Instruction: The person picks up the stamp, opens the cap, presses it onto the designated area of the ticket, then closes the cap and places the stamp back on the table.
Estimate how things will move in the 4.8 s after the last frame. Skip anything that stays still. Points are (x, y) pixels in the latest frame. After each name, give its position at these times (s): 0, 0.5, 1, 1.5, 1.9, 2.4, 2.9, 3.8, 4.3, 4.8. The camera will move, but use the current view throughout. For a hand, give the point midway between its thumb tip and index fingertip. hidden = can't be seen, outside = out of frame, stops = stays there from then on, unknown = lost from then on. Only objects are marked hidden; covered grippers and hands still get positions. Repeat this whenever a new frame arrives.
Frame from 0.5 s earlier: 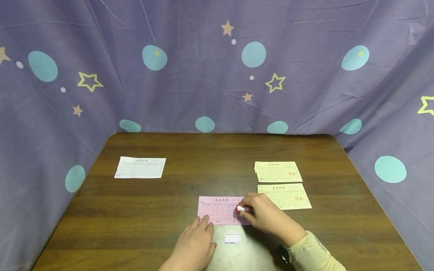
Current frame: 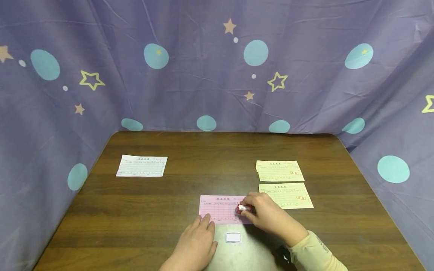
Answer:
red and gray stamp: (241, 209) (242, 208) (255, 205) (255, 207) (256, 209) (256, 210) (256, 210) (256, 211) stops
pink paper ticket: (226, 209) (226, 209) (226, 204) (226, 197) (226, 185) (229, 176) (232, 174) stops
right hand: (237, 211) (237, 209) (251, 207) (252, 207) (252, 208) (253, 209) (253, 210) (253, 211) (253, 210) (251, 214)

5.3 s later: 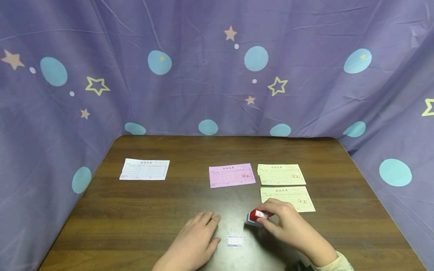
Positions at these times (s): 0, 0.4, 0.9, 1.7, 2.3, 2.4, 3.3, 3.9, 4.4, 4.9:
white paper ticket: (144, 169) (144, 169) (144, 169) (144, 169) (144, 169) (144, 169) (146, 171) (158, 181) (171, 190) (176, 194)
left hand: (214, 228) (208, 224) (186, 205) (154, 190) (141, 184) (139, 183) (136, 186) (149, 199) (162, 209) (167, 213)

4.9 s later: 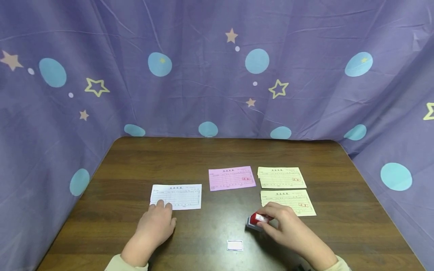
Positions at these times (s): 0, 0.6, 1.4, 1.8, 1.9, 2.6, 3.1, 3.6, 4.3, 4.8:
red and gray stamp: (256, 221) (255, 221) (256, 220) (255, 221) (255, 221) (255, 221) (254, 221) (249, 218) (243, 214) (241, 215)
white paper ticket: (176, 197) (185, 207) (191, 210) (198, 213) (200, 213) (206, 214) (214, 214) (223, 216) stops
left hand: (166, 216) (175, 226) (179, 232) (186, 234) (188, 234) (193, 236) (201, 236) (209, 237) stops
right hand: (252, 221) (252, 222) (252, 221) (251, 222) (251, 222) (251, 222) (249, 222) (243, 219) (236, 214) (236, 216)

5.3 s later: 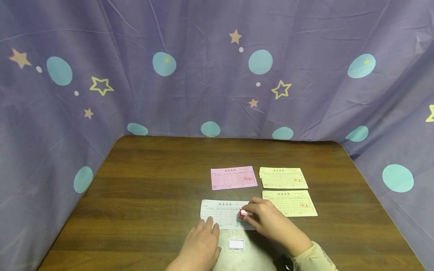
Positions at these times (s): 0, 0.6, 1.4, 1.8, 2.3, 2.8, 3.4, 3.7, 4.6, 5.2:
red and gray stamp: (243, 214) (243, 214) (243, 214) (243, 214) (243, 213) (249, 209) (256, 209) (257, 209) stops
white paper ticket: (227, 215) (227, 215) (227, 215) (227, 215) (227, 215) (227, 215) (230, 213) (233, 210) (235, 204) (235, 203)
left hand: (214, 238) (213, 238) (213, 238) (213, 238) (213, 239) (212, 238) (214, 237) (218, 235) (220, 228) (221, 224)
right hand: (237, 215) (237, 215) (237, 214) (237, 214) (237, 215) (245, 209) (251, 210) (252, 210) (255, 209) (256, 209)

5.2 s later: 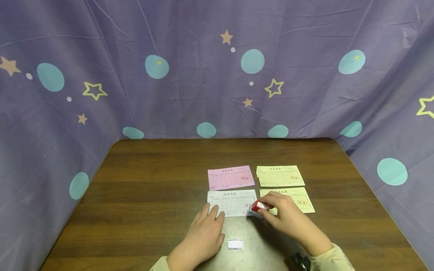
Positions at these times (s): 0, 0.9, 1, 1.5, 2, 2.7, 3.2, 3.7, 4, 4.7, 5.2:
red and gray stamp: (257, 208) (256, 212) (256, 212) (255, 213) (256, 213) (255, 214) (251, 216) (246, 219) (243, 220) stops
small gray stamp cap: (235, 244) (235, 244) (235, 244) (235, 244) (238, 244) (234, 244) (227, 234) (227, 231) (228, 230) (229, 226) (231, 226)
left hand: (219, 225) (223, 248) (223, 249) (221, 249) (224, 249) (218, 247) (212, 241) (211, 238) (213, 238) (224, 226) (227, 225)
right hand: (253, 208) (251, 212) (251, 213) (250, 213) (251, 213) (251, 214) (247, 217) (243, 218) (240, 220) stops

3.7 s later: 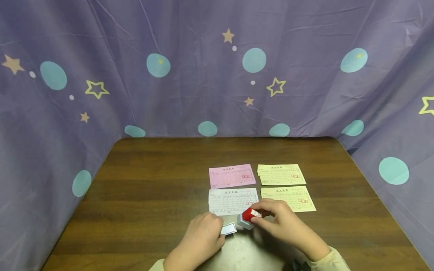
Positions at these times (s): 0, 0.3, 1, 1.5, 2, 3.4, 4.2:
small gray stamp cap: (229, 229) (229, 228) (230, 224) (232, 224) (233, 224) (234, 228) (245, 231)
left hand: (212, 235) (214, 236) (225, 224) (228, 223) (229, 225) (230, 230) (229, 230)

